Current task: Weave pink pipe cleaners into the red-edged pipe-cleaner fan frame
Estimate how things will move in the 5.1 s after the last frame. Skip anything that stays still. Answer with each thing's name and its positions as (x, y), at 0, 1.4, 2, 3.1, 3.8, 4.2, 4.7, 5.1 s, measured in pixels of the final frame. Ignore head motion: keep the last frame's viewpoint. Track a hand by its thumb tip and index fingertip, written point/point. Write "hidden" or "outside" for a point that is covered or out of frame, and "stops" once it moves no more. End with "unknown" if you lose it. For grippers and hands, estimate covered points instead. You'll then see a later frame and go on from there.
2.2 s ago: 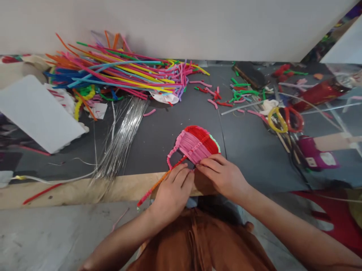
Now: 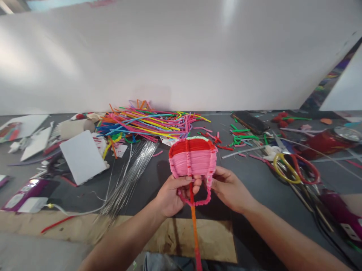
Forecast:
pink and red pipe-cleaner fan: (191, 166) (189, 164) (192, 166) (196, 170) (197, 172) (196, 172) (197, 171) (199, 168)
left hand: (193, 179)/(198, 177) (187, 170)/(191, 172) (189, 171)/(192, 174) (189, 172)/(190, 173) (190, 173)/(189, 175) (189, 172)/(189, 175) (188, 171)/(189, 174) (191, 174)/(188, 168)
right hand: (207, 182)/(203, 176) (207, 175)/(208, 182) (209, 173)/(209, 179) (208, 175)/(208, 182) (210, 174)/(209, 178) (209, 174)/(207, 176) (205, 180)/(209, 186) (207, 176)/(209, 182)

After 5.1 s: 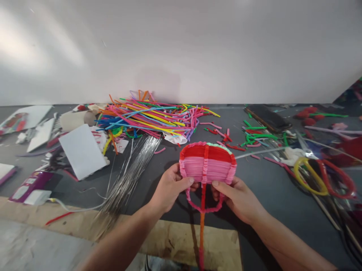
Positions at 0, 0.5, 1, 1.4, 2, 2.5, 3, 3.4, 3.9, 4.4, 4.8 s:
pink and red pipe-cleaner fan: (205, 171) (205, 171) (206, 173) (205, 177) (203, 178) (203, 177) (205, 177) (205, 179) (203, 173) (206, 172) (206, 173)
left hand: (195, 178)/(192, 169) (194, 178)/(190, 165) (193, 179)/(190, 167) (195, 177)/(192, 168) (198, 179)/(194, 168) (194, 175)/(192, 166) (191, 171)/(192, 168) (190, 168)/(192, 172) (185, 163)/(185, 171) (194, 175)/(193, 179) (198, 180)/(199, 179)
right hand: (214, 182)/(215, 188) (212, 182)/(216, 189) (215, 180)/(213, 183) (211, 184)/(211, 186) (214, 182)/(206, 176) (214, 180)/(208, 180) (218, 174)/(214, 180) (222, 171)/(217, 178) (226, 170)/(223, 180) (219, 175)/(217, 179) (218, 175)/(217, 179)

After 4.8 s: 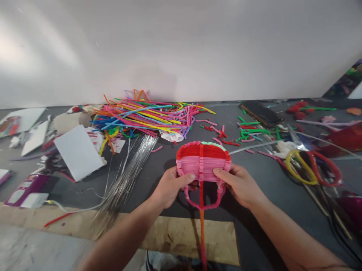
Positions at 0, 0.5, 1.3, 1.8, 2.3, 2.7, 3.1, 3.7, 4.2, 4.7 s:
pink and red pipe-cleaner fan: (202, 169) (199, 172) (200, 171) (202, 172) (202, 172) (200, 170) (201, 170) (199, 169) (202, 179) (202, 177)
left hand: (194, 175)/(195, 174) (195, 176)/(196, 173) (200, 180)/(200, 171) (204, 184)/(202, 173) (203, 182)/(201, 172) (202, 180)/(200, 173) (194, 171)/(196, 170) (192, 168)/(195, 167) (185, 173)/(184, 170) (213, 243)/(214, 205)
right hand: (214, 170)/(213, 174) (210, 174)/(211, 180) (209, 176)/(211, 181) (210, 173)/(211, 178) (210, 175)/(214, 181) (211, 174)/(213, 181) (209, 172)/(213, 181) (210, 172)/(209, 178) (237, 158)/(231, 160) (232, 207)/(225, 202)

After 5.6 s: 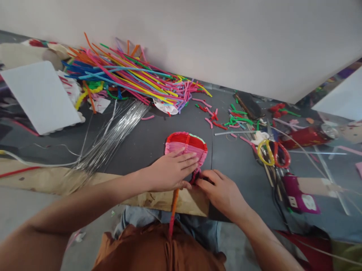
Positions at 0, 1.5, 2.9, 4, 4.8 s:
pink and red pipe-cleaner fan: (184, 157) (187, 156) (187, 150) (195, 127) (198, 128)
left hand: (191, 186)/(199, 167) (191, 194)/(200, 173) (187, 176)/(186, 176) (195, 150)/(198, 141) (196, 150)/(198, 145)
right hand: (201, 185)/(197, 184) (206, 177)/(196, 173) (209, 168)/(201, 167) (208, 143)/(201, 137) (206, 140)/(204, 136)

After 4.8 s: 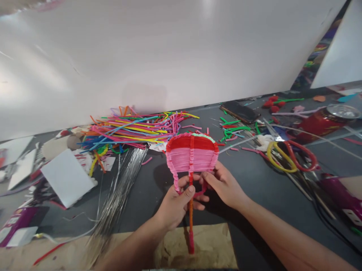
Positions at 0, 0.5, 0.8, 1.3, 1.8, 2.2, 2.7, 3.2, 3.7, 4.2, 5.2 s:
pink and red pipe-cleaner fan: (192, 161) (187, 159) (188, 160) (186, 159) (184, 212) (178, 212) (177, 212) (179, 210) (182, 209) (184, 208) (183, 204)
left hand: (195, 187)/(198, 178) (190, 186)/(193, 179) (191, 188)/(195, 181) (192, 197)/(197, 185) (205, 206)/(209, 197) (195, 193)/(194, 195) (194, 190)/(193, 197) (195, 185)/(193, 188) (194, 184)/(196, 188) (195, 184)/(197, 188) (192, 185)/(198, 197)
right hand: (202, 172)/(201, 167) (203, 181)/(202, 181) (203, 179)/(206, 184) (206, 178)/(202, 180) (208, 212)/(213, 217) (205, 197)/(201, 201) (204, 189)/(206, 197) (201, 200)/(200, 201) (204, 186)/(205, 192) (204, 190)/(207, 191) (207, 190)/(211, 195)

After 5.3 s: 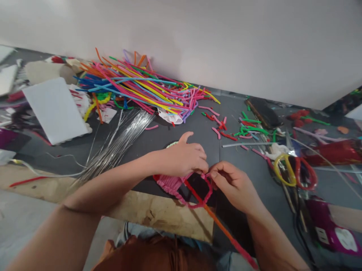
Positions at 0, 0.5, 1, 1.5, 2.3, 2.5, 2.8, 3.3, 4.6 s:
pink and red pipe-cleaner fan: (176, 179) (177, 179) (176, 181) (190, 163) (198, 150) (198, 150) (198, 151) (200, 151) (189, 137)
left hand: (198, 166)/(198, 175) (203, 170)/(201, 175) (199, 166)/(198, 175) (205, 157)/(211, 138) (187, 189)/(188, 187) (183, 206)/(187, 204) (186, 215)/(193, 210) (176, 182)/(174, 172) (191, 163)/(187, 163)
right hand: (212, 172)/(212, 177) (214, 169)/(213, 174) (207, 181)/(202, 180) (217, 167)/(223, 162) (228, 170)/(224, 164) (223, 162)/(220, 161) (214, 161)/(219, 167) (219, 164)/(219, 165) (202, 165)/(199, 165)

